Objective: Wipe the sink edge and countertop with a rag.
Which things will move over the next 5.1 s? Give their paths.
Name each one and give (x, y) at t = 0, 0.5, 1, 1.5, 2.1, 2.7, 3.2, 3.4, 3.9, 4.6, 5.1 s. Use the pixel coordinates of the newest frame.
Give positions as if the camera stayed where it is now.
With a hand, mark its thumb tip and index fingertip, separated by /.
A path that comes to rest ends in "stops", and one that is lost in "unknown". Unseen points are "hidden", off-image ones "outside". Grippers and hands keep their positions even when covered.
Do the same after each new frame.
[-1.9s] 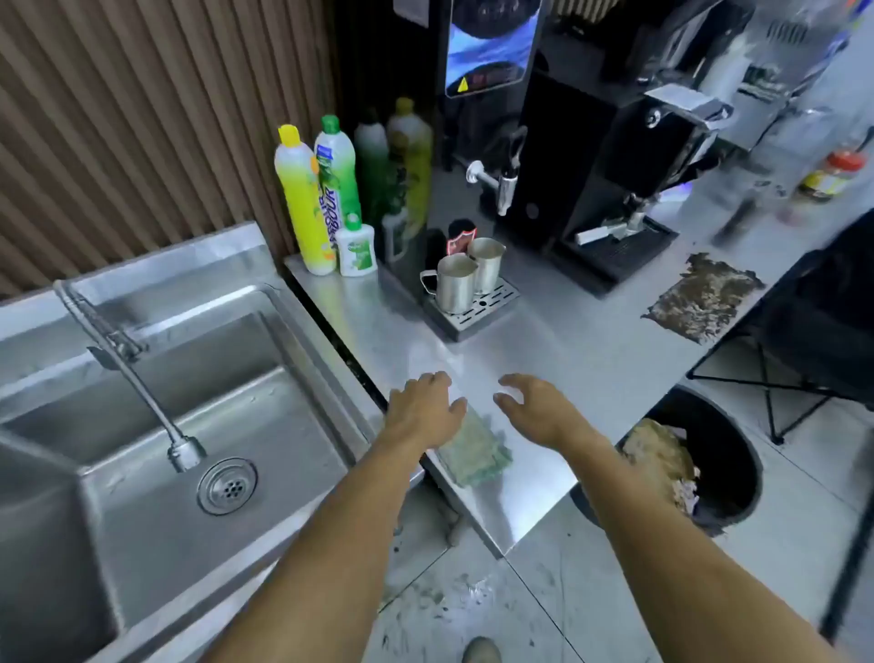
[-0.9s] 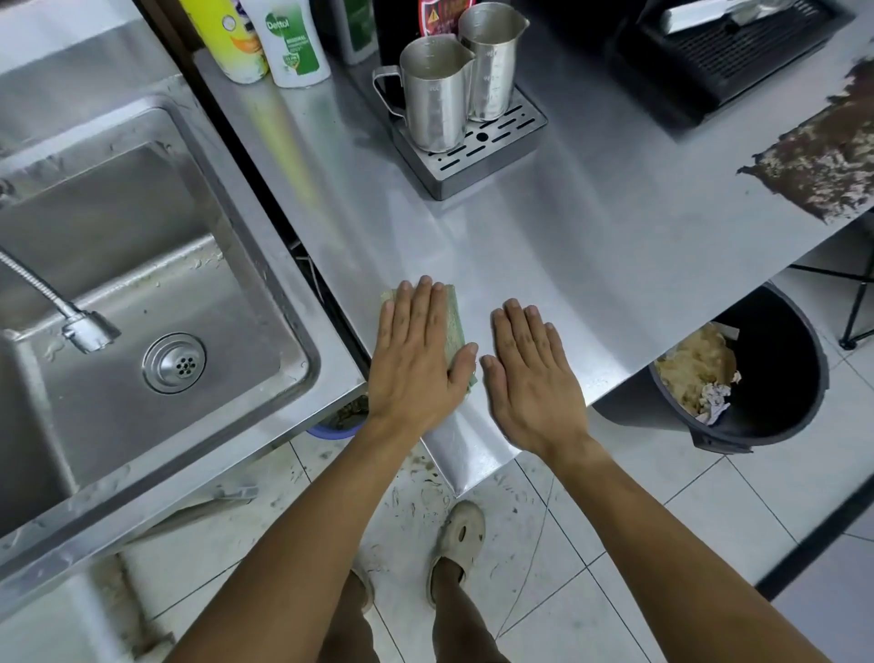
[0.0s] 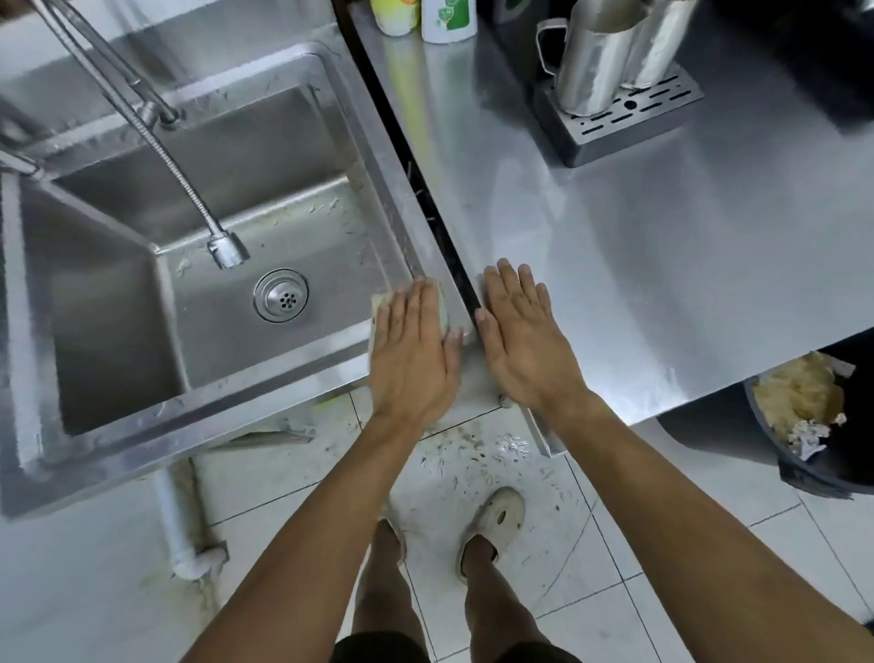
light green rag: (408, 323) (307, 363) (299, 361) (302, 363) (370, 336) (342, 350) (210, 399) (195, 404) (172, 402) (77, 444) (53, 453)
left hand: (449, 324)/(422, 285) (343, 359)/(321, 327) (336, 374)/(325, 337) (344, 371)/(333, 331) (422, 332)/(411, 293) (386, 359)/(377, 321) (244, 408)/(237, 370) (230, 416)/(223, 376) (210, 408)/(207, 369) (115, 444)/(112, 409) (91, 452)/(87, 416)
right hand: (488, 310)/(496, 266) (446, 342)/(446, 295) (412, 354)/(409, 310) (393, 358)/(387, 321) (442, 342)/(446, 297) (453, 360)/(445, 301) (277, 381)/(275, 333) (274, 384)/(282, 347) (235, 387)/(245, 355) (180, 427)/(177, 384) (161, 447)/(151, 400)

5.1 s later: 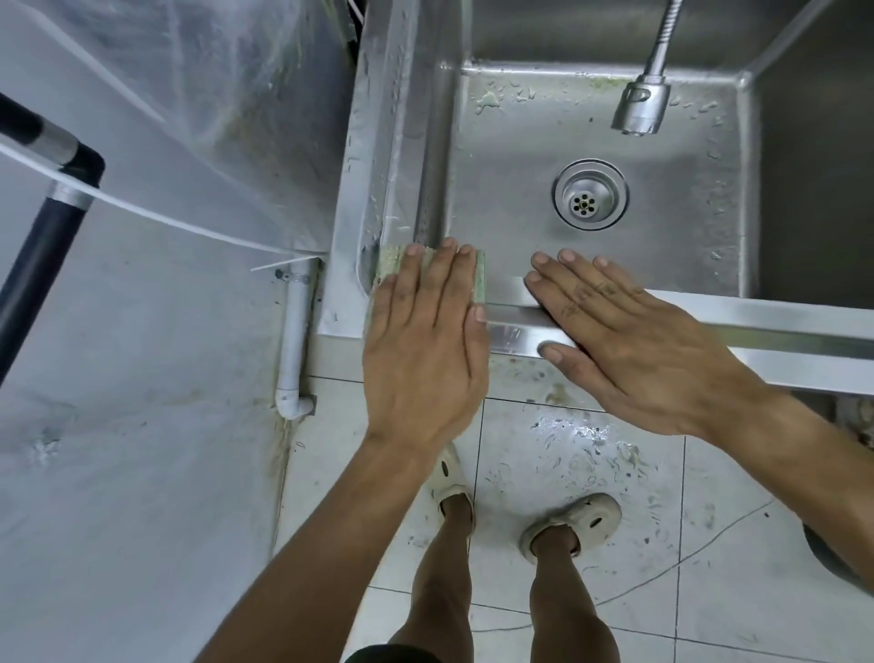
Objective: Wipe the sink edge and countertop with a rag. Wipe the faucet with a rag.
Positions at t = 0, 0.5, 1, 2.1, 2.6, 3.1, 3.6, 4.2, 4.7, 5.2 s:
light green rag: (429, 283) (400, 279) (373, 268) (398, 114) (402, 64) (403, 47) (384, 148) (369, 76) (368, 43) outside
left hand: (470, 305)/(456, 251) (398, 294)/(430, 244) (398, 267)/(392, 204) (411, 106)/(422, 49) (418, 56)/(423, 2) (421, 31)/outside (406, 152)/(403, 100) (400, 220)/(392, 163) (407, 180)/(394, 128) (415, 112)/(398, 66)
right hand: (549, 343)/(541, 271) (519, 334)/(510, 264) (473, 315)/(468, 251) (361, 288)/(379, 221) (352, 248)/(377, 179) (348, 245)/(381, 178) (453, 236)/(453, 162) (381, 74)/(353, 37) (375, 14)/outside outside

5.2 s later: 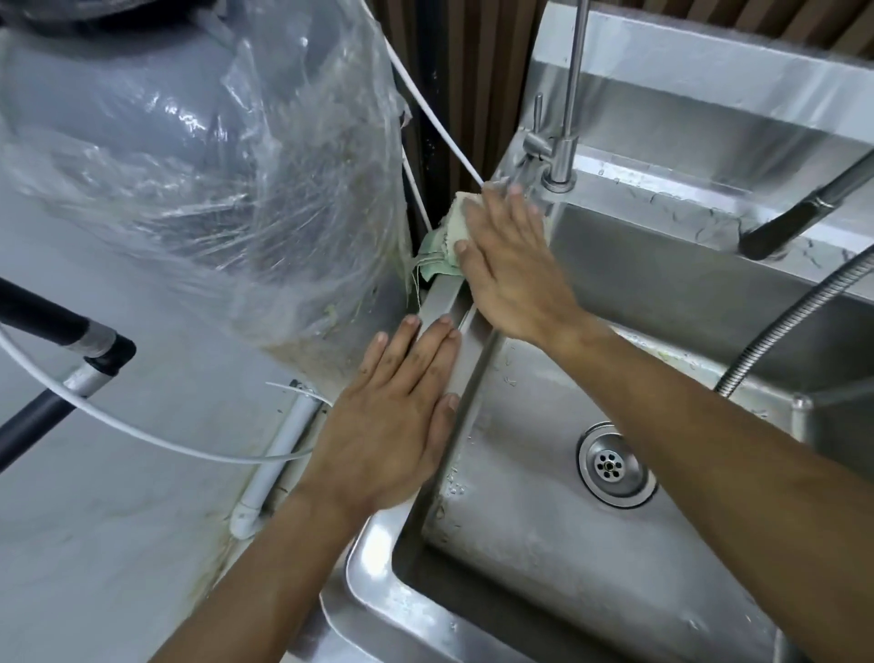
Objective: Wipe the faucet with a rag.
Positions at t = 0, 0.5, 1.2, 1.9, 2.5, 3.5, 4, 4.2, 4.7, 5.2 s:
light green rag: (462, 236) (498, 213) (500, 172) (496, 184) (492, 177) (503, 196) (604, 42) (631, 57) (634, 44) (595, 33)
left hand: (446, 394)/(447, 336) (453, 383)/(454, 330) (488, 325)/(482, 271) (495, 288)/(491, 242) (486, 301)/(477, 245) (488, 302)/(479, 246) (553, 208)/(551, 153) (548, 215)/(539, 164) (551, 211)/(544, 164) (539, 208)/(542, 165)
right hand: (465, 240)/(463, 196) (479, 229)/(472, 185) (493, 188)/(485, 150) (493, 207)/(481, 168) (490, 194)/(483, 159) (511, 216)/(500, 190) (600, 82)/(615, 6) (622, 117)/(636, 40) (624, 102)/(637, 23) (593, 93)/(586, 22)

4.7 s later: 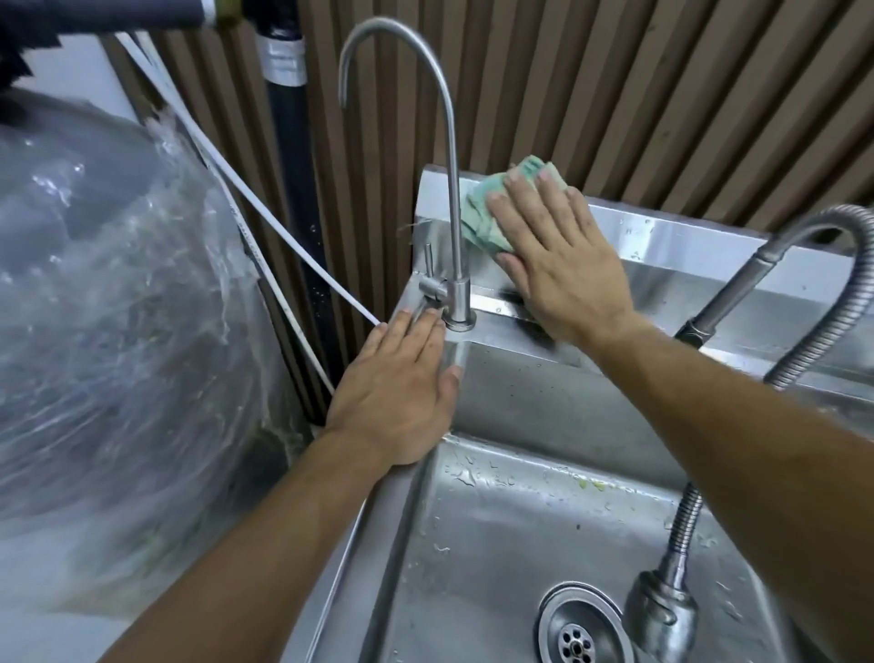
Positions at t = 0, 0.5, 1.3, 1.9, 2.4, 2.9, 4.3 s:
light green rag: (505, 205) (470, 196) (527, 211) (495, 194) (458, 232) (480, 227) (511, 310)
right hand: (507, 251)/(504, 189) (477, 244)/(460, 188) (490, 232)/(512, 176) (484, 251)/(454, 199) (482, 290)/(433, 264) (499, 274)/(449, 237) (476, 335)/(478, 301)

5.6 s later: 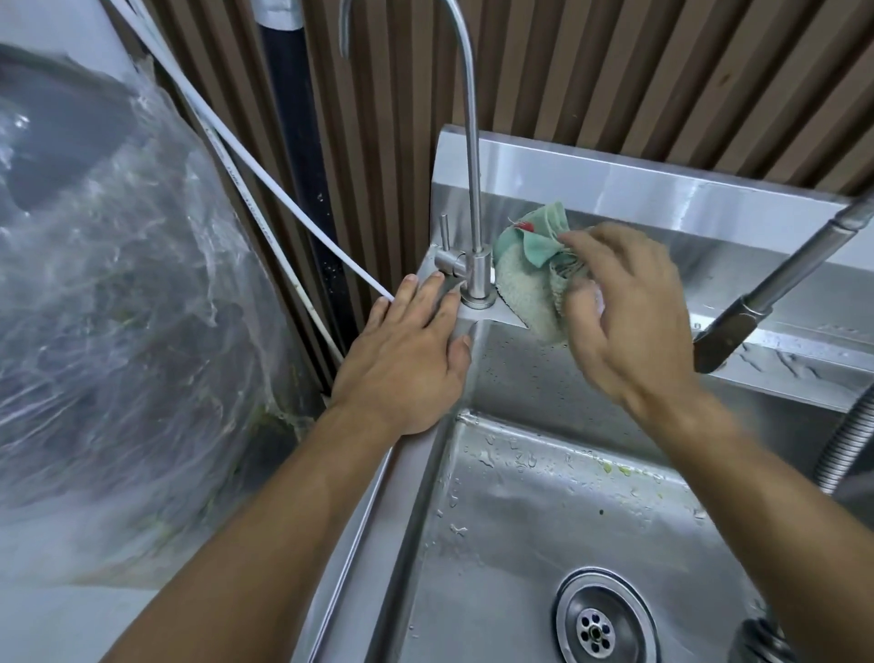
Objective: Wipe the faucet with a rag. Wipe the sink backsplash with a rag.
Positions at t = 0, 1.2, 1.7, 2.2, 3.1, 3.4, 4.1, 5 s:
light green rag: (535, 271) hidden hidden (539, 273) (614, 303) (544, 277) (574, 167) (542, 278)

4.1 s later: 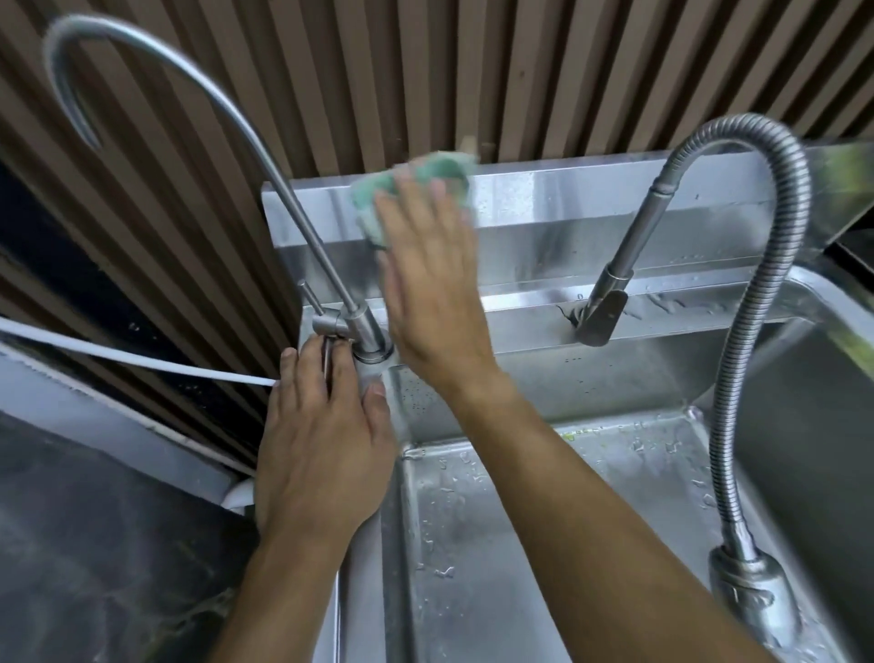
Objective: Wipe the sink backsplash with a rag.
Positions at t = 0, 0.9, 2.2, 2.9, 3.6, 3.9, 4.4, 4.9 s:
light green rag: (412, 194) (426, 307) (534, 302) (564, 199) (525, 291) (496, 305) (509, 323) outside
left hand: (372, 390)/(337, 349) (371, 389)/(336, 348) (386, 402)/(352, 345) (449, 225)/(457, 144) (448, 224)/(457, 141) (450, 225)/(456, 142) (453, 226)/(458, 144) (544, 234)/(558, 153)
right hand: (396, 253)/(396, 192) (408, 348)/(403, 318) (502, 329)/(530, 290) (518, 236)/(559, 176) (499, 314)/(525, 280) (468, 334)/(480, 312) (499, 349)/(491, 335) outside

